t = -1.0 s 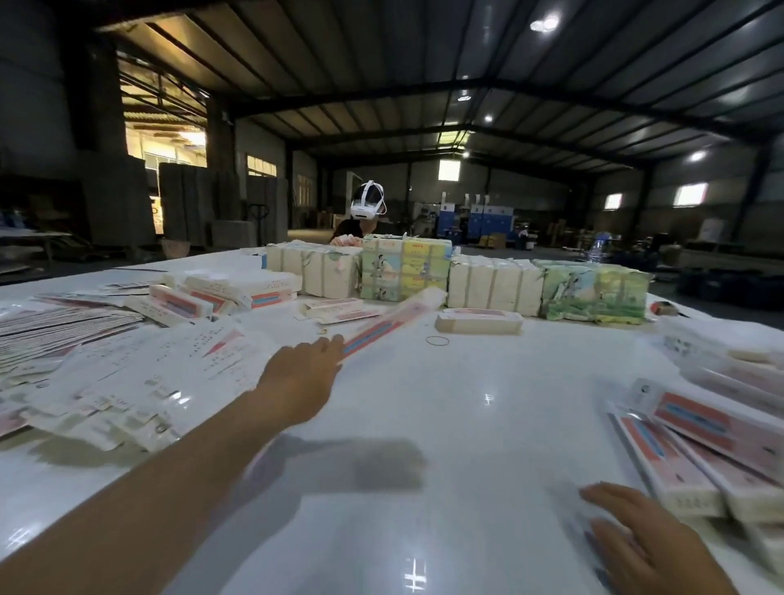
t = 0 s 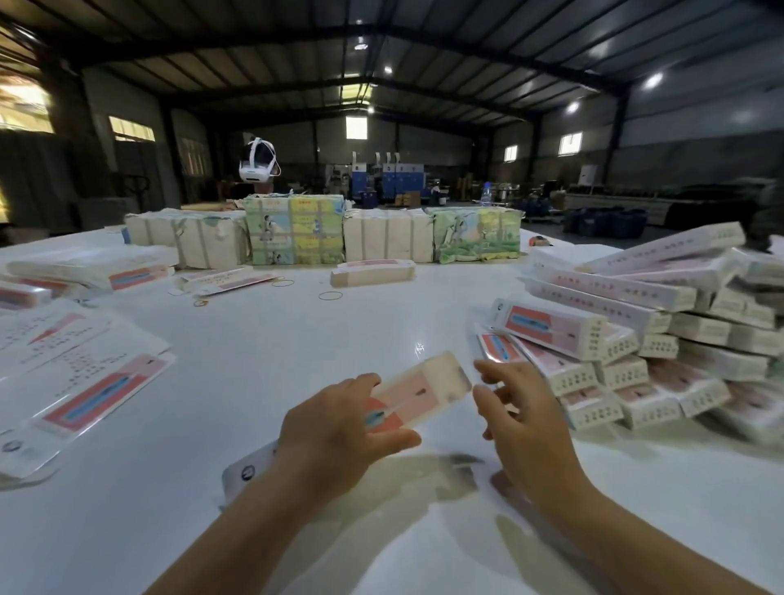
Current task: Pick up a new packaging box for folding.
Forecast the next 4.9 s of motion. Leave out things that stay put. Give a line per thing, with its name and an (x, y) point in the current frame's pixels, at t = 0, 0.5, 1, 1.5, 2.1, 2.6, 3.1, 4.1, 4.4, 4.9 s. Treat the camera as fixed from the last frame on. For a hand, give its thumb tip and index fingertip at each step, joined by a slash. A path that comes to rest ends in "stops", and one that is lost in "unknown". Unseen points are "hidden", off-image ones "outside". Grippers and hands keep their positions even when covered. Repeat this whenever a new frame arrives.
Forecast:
white and pink toothbrush box: (355, 426) (359, 443) (370, 448) (399, 431) (368, 442) (370, 439) (370, 444) (353, 451) (351, 452) (348, 456)
left hand: (419, 428)/(390, 384) (440, 452)/(408, 388) (460, 438)/(417, 390) (471, 437)/(434, 402) (455, 434)/(417, 387) (458, 438)/(422, 384) (458, 442)/(418, 376) (445, 467)/(406, 407) (448, 427)/(407, 378) (432, 468)/(415, 405)
right hand: (473, 381)/(470, 355) (453, 401)/(467, 347) (461, 385)/(451, 377) (452, 388)/(460, 353) (464, 377)/(437, 377) (471, 381)/(449, 367) (474, 391)/(448, 374) (458, 400)/(434, 379) (454, 409)/(426, 403) (429, 466)/(400, 378)

